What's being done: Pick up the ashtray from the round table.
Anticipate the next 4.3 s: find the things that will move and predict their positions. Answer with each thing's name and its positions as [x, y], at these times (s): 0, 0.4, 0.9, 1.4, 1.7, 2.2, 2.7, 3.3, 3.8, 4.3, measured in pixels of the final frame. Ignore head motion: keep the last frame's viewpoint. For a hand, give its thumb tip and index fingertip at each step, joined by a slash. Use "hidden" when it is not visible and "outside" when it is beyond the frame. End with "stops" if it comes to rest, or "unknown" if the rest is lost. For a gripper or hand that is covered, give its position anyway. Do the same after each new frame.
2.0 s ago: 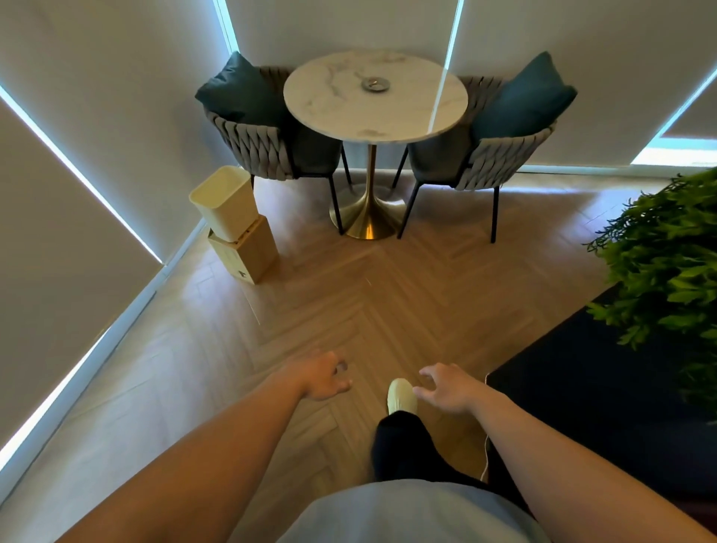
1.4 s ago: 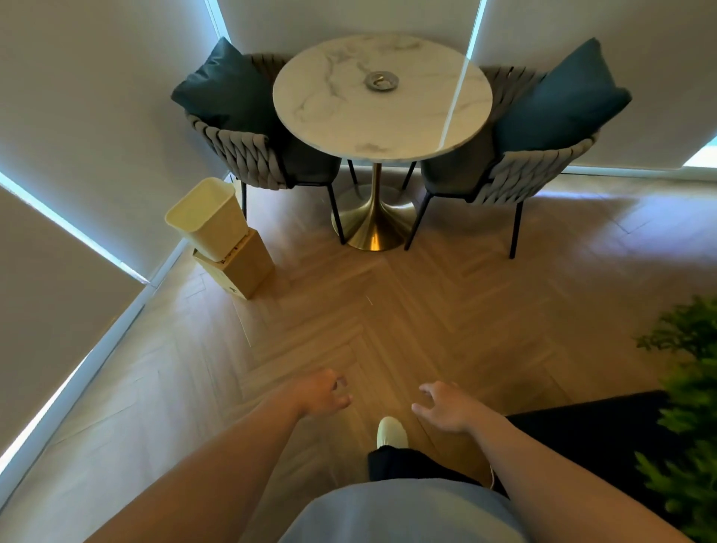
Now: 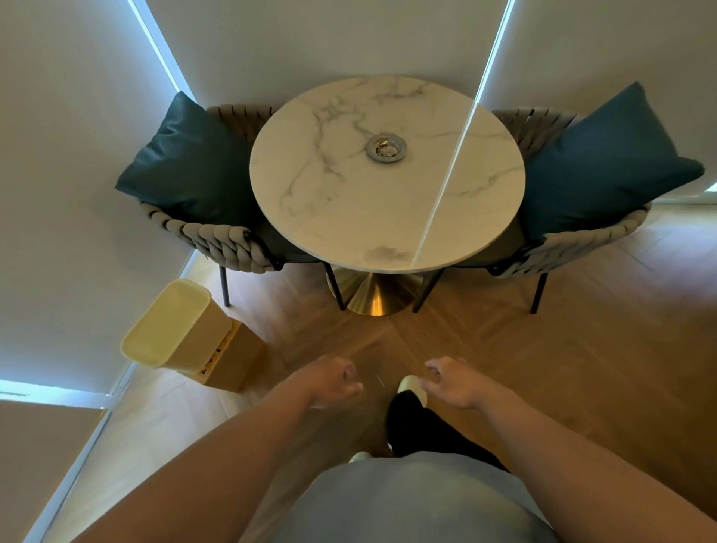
left hand: [361, 385]/[354, 374] [377, 315]/[369, 310] [400, 260]/[390, 259] [380, 218]/[371, 221] [368, 193]/[362, 196] [375, 169]/[367, 168] [375, 153]/[366, 139] [382, 161]/[374, 135] [382, 163]/[374, 140] [380, 175]/[370, 148]
right hand: [418, 378]/[426, 359] [425, 309]/[431, 298] [436, 251]/[440, 247] [414, 210]/[421, 209] [399, 187]/[408, 189] [407, 161]/[414, 166] [400, 150]/[406, 146] [392, 160]/[402, 137] [392, 164]/[400, 141] [391, 173]/[397, 150]

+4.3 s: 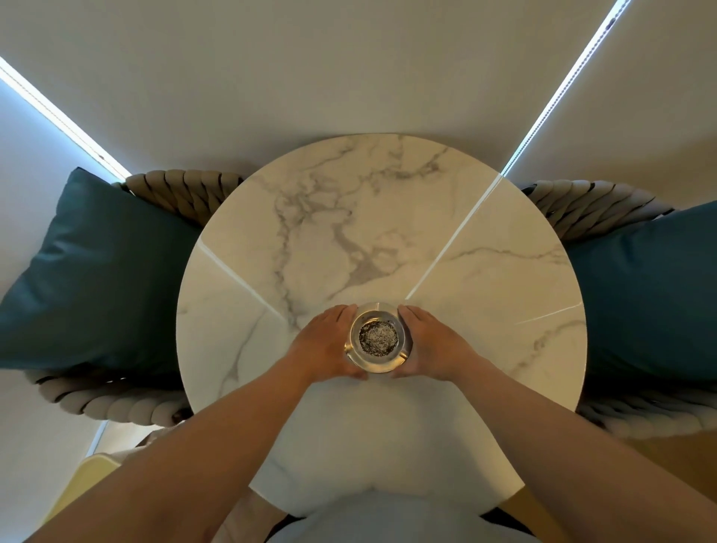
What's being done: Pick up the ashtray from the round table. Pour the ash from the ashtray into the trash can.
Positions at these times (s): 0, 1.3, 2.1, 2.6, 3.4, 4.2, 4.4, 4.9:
round metal ashtray: [378, 337] [369, 408] [405, 507] outside outside outside outside outside
left hand: [369, 378]/[356, 307] [354, 459]/[355, 379] outside/[387, 471] outside outside outside outside outside
right hand: [386, 378]/[398, 310] [372, 458]/[392, 381] outside/[424, 467] outside/[392, 528] outside outside outside outside

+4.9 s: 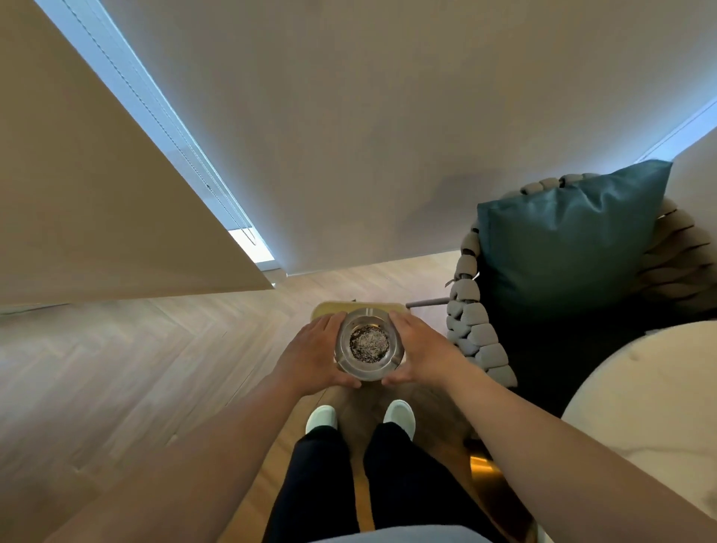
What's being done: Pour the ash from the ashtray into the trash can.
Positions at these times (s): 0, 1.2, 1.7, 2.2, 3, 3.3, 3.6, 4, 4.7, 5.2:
round metal ashtray: [369, 344] [361, 329] stops
left hand: [366, 387]/[350, 317] [356, 357]/[348, 306] [350, 359]/[340, 296] [330, 368]/[320, 299] [330, 365]/[320, 299] [330, 365]/[320, 299] [330, 365]/[320, 298] [330, 366]/[320, 299] [339, 349]/[327, 297] [353, 351]/[348, 304]
right hand: [380, 382]/[384, 314] [377, 345]/[379, 339] [380, 348]/[382, 344] [385, 343]/[387, 339] [383, 346]/[379, 336] [384, 347]/[380, 337] [386, 348]/[382, 338] [386, 340]/[385, 334] [384, 345]/[387, 339] [379, 342]/[384, 336]

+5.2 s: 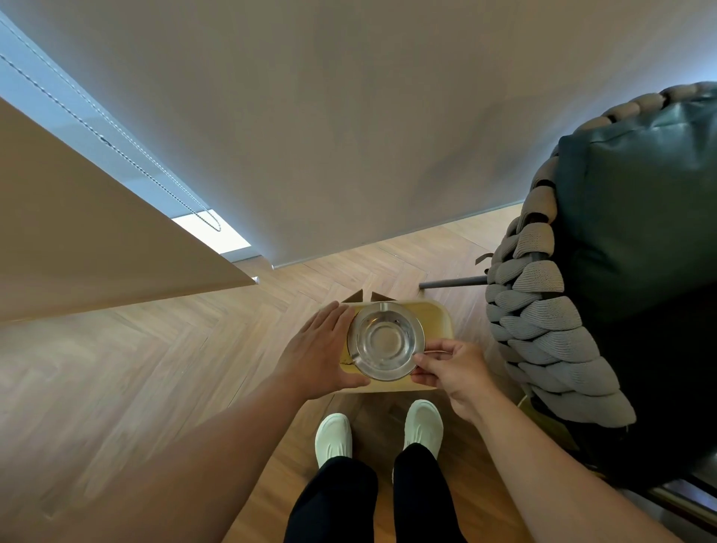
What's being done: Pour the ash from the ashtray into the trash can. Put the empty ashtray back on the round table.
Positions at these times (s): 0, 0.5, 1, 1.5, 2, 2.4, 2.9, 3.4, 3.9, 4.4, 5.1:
round metal ashtray: [385, 340] [385, 346] [388, 354] [375, 436] outside outside outside outside outside outside outside
left hand: [375, 379]/[359, 307] [375, 395]/[359, 311] [378, 420]/[359, 314] [353, 533]/[342, 375] outside/[393, 481] outside outside outside outside outside outside
right hand: [411, 359]/[416, 349] [414, 371]/[423, 318] [407, 426]/[414, 313] [389, 528]/[417, 388] outside/[467, 514] outside outside unknown

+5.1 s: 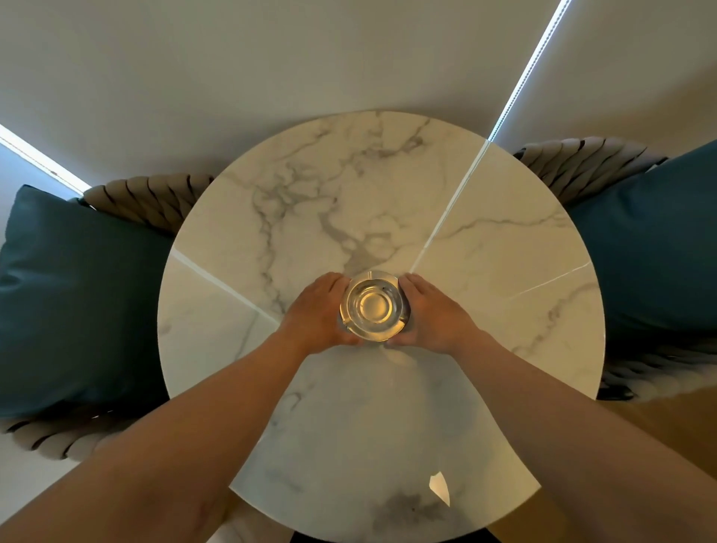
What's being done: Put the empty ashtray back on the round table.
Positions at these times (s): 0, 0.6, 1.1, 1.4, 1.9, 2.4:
left hand: [365, 342]/[351, 288] [364, 336]/[351, 273] [363, 339]/[338, 277] [362, 334]/[339, 275] [364, 332]/[338, 277] [364, 329]/[341, 272]
right hand: [385, 347]/[397, 283] [383, 335]/[402, 271] [387, 333]/[392, 261] [380, 337]/[398, 266] stops

